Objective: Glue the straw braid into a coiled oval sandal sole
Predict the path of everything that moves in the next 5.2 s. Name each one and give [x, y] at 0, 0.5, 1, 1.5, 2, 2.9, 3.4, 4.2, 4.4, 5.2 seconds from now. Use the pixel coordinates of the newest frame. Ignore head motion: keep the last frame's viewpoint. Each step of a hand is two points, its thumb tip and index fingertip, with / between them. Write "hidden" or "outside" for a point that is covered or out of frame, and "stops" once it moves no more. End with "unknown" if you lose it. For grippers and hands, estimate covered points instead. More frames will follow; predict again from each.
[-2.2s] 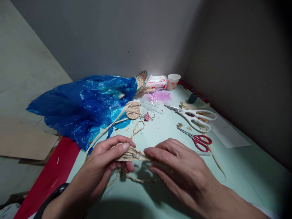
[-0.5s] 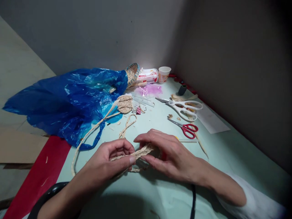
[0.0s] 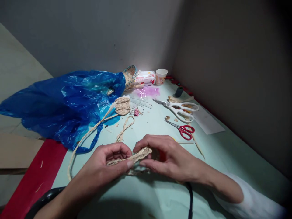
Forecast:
coiled straw braid sole: [129, 159] [128, 158] [127, 160] [131, 162] [128, 170] [127, 174] [125, 175] [129, 164] stops
left hand: [139, 159]/[132, 163] [134, 157]/[132, 162] [137, 156]/[137, 159] [139, 154]/[138, 159] [141, 156]/[138, 152] [140, 155]/[136, 158] [141, 153]/[135, 157] [126, 137]/[121, 141] [127, 136]/[124, 144] [144, 109]/[147, 111]
right hand: [140, 163]/[136, 154] [146, 153]/[141, 137] [145, 151]/[140, 130] [145, 150]/[142, 124] [144, 152]/[138, 128] [143, 155]/[139, 121] [142, 151]/[138, 136] [145, 141]/[144, 130] [145, 141]/[141, 130] [164, 98]/[168, 115]

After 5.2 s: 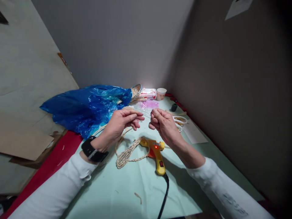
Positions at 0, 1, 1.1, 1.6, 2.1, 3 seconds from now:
coiled straw braid sole: [125, 155] [125, 155] [126, 156] [131, 146] [135, 149] [137, 143]
left hand: [140, 114]/[142, 116] [136, 137]/[133, 140] [139, 143]/[135, 142] [141, 139]/[138, 138] [144, 138]/[141, 143] [144, 139]/[139, 142]
right hand: [151, 109]/[154, 120] [157, 126]/[153, 125] [153, 133]/[149, 130] [146, 135]/[144, 133] [150, 129]/[148, 129] [151, 131]/[149, 132]

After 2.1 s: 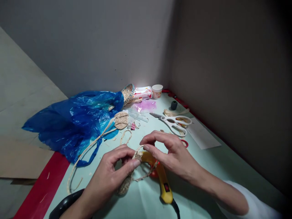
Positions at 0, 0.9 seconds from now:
coiled straw braid sole: [129, 175] [131, 165]

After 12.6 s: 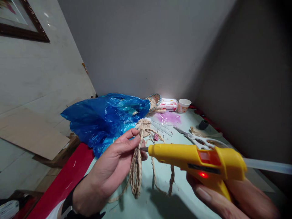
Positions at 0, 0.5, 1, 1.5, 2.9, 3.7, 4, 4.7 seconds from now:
coiled straw braid sole: [136, 167] [136, 169] [134, 160] [130, 162] [150, 192] [163, 202] [165, 207] [170, 200]
yellow hot glue gun: hidden hidden [204, 146] [198, 163] [197, 165] stops
left hand: [140, 139]/[140, 131] [140, 140]/[141, 134] [138, 137]/[137, 132] [144, 135]/[139, 136] [170, 165]/[166, 171] [169, 166]/[166, 165] [170, 168]/[163, 171] [165, 158]/[157, 158]

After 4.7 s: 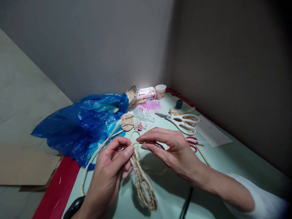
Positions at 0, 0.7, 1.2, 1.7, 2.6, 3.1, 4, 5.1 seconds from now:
coiled straw braid sole: [143, 181] [137, 166] [132, 154] [135, 156] [136, 148] [137, 148] [151, 151] [155, 168]
left hand: [136, 144]/[131, 147] [127, 140]/[124, 142] [128, 140]/[128, 137] [128, 140]/[128, 142] [133, 139]/[133, 139] [139, 150]/[139, 147] [140, 148]/[135, 164] [143, 157]/[144, 166]
right hand: [142, 146]/[136, 145] [142, 160]/[130, 157] [140, 161]/[130, 153] [139, 161]/[132, 152] [144, 155]/[138, 150] [146, 152]/[141, 150] [156, 141]/[148, 143] [160, 152]/[148, 157]

